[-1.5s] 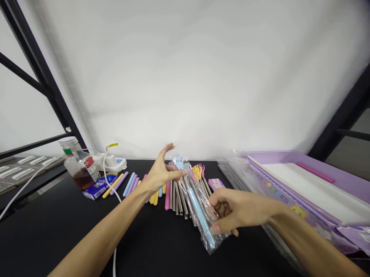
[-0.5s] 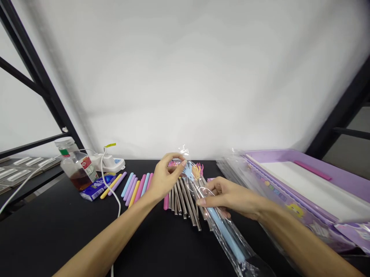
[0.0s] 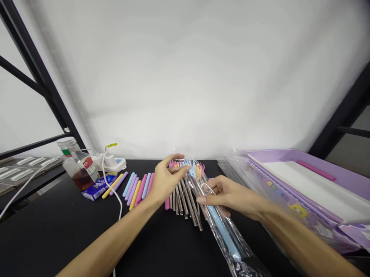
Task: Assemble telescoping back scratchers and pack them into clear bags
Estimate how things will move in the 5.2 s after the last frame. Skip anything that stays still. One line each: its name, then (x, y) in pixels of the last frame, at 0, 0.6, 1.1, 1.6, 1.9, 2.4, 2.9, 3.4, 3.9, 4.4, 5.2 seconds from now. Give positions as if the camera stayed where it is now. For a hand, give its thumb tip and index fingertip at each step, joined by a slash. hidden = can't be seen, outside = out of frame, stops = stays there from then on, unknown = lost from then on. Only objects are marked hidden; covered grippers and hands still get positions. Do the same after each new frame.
blue back scratcher in clear bag: (215, 216) (215, 218) (216, 218) (213, 214) (208, 220) (205, 224) (203, 222) (203, 221) (203, 222) (204, 223) (207, 226)
small pink and purple label card: (217, 183) (217, 183) (217, 183) (217, 183) (217, 183) (217, 183) (217, 183) (217, 182) (216, 182) (213, 167) (199, 158)
left hand: (191, 166)/(185, 158) (194, 171)/(178, 143) (192, 168)/(186, 157) (191, 167)/(178, 145) (194, 175)/(184, 150) (199, 186)/(190, 158) (196, 182)/(186, 156) (196, 182)/(187, 156) (197, 183)/(188, 157) (198, 183)/(189, 157) (206, 190)/(194, 156)
right hand: (197, 204)/(206, 209) (197, 211)/(208, 212) (197, 205)/(206, 211) (204, 174)/(204, 191) (217, 189)/(213, 175) (215, 189)/(211, 173) (216, 190)/(214, 173) (216, 188)/(212, 175) (217, 183)/(211, 179) (221, 167)/(212, 166) (204, 158)/(201, 152)

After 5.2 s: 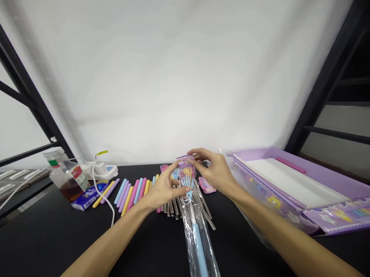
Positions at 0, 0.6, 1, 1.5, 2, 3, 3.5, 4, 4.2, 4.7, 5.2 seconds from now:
blue back scratcher in clear bag: (195, 225) (193, 228) (193, 230) (193, 231) (192, 229) (186, 224) (189, 223) (195, 217) (208, 183) (268, 161) hidden
small pink and purple label card: (186, 162) (192, 157) (194, 159) (193, 162) (194, 164) (192, 166) (189, 166) (186, 160) (176, 141) (241, 136) hidden
left hand: (193, 191)/(183, 159) (195, 194)/(186, 166) (195, 195)/(189, 165) (195, 198)/(187, 160) (195, 192)/(184, 165) (194, 190)/(187, 177) (194, 188)/(192, 179) (191, 178)/(188, 169) (189, 154)/(181, 148) (251, 159)/(250, 154) (273, 186)/(266, 174)
right hand: (191, 160)/(188, 156) (198, 157)/(199, 155) (198, 157)/(200, 155) (197, 159)/(200, 158) (196, 160)/(199, 156) (193, 157)/(194, 160) (191, 166)/(188, 167) (195, 157)/(200, 152) (199, 168)/(203, 165) (265, 162)/(262, 156) (278, 186)/(263, 180)

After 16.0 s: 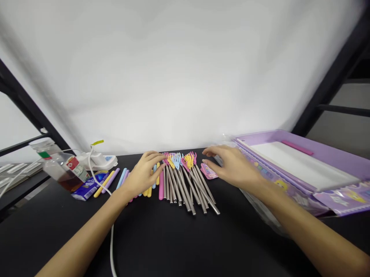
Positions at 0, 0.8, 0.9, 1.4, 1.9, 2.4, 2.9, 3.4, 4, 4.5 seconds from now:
telescoping metal rod with pink claw: (203, 185) (201, 184) (201, 179) (202, 146) (213, 151) (214, 150) (211, 152) (216, 146) (206, 158) (222, 147)
pink handle grip: (161, 185) (161, 185) (161, 185) (161, 185) (161, 183) (158, 181) (172, 166) (182, 172) (177, 173) (177, 160)
left hand: (165, 163)/(169, 158) (176, 177)/(182, 173) (175, 174)/(181, 171) (158, 178)/(153, 179) (164, 192)/(161, 184) (157, 195)/(158, 180) (168, 181)/(168, 164) (172, 190)/(182, 170) (178, 177)/(179, 172) (175, 162)/(183, 152)
right hand: (207, 159)/(204, 156) (202, 184)/(204, 180) (202, 181)/(203, 174) (198, 145)/(197, 148) (206, 147)/(205, 152) (205, 147)/(204, 153) (204, 147)/(201, 156) (197, 149)/(191, 153) (186, 165)/(189, 163) (211, 141)/(205, 150)

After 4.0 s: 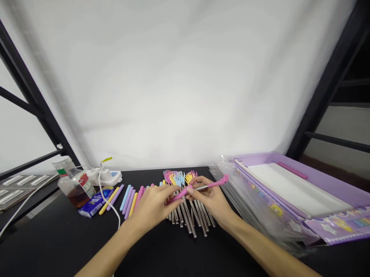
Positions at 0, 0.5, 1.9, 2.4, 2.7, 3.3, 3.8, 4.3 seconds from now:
telescoping metal rod with pink claw: (205, 187) (214, 178) (206, 171) (210, 181) (208, 188) (205, 182) (204, 181) (207, 184)
pink handle grip: (180, 195) (180, 182) (171, 183) (177, 188) (178, 195) (178, 185) (176, 183) (178, 187)
left hand: (180, 199)/(181, 194) (178, 185)/(185, 174) (181, 183)/(181, 181) (187, 188)/(181, 195) (193, 193)/(188, 206) (183, 187)/(182, 185) (181, 184)/(179, 179) (185, 189)/(183, 192)
right hand: (188, 189)/(191, 186) (209, 169)/(205, 175) (209, 163)/(211, 166) (210, 179)/(211, 182) (206, 188)/(207, 190) (205, 183)/(202, 185) (203, 183)/(200, 184) (204, 184)/(203, 190)

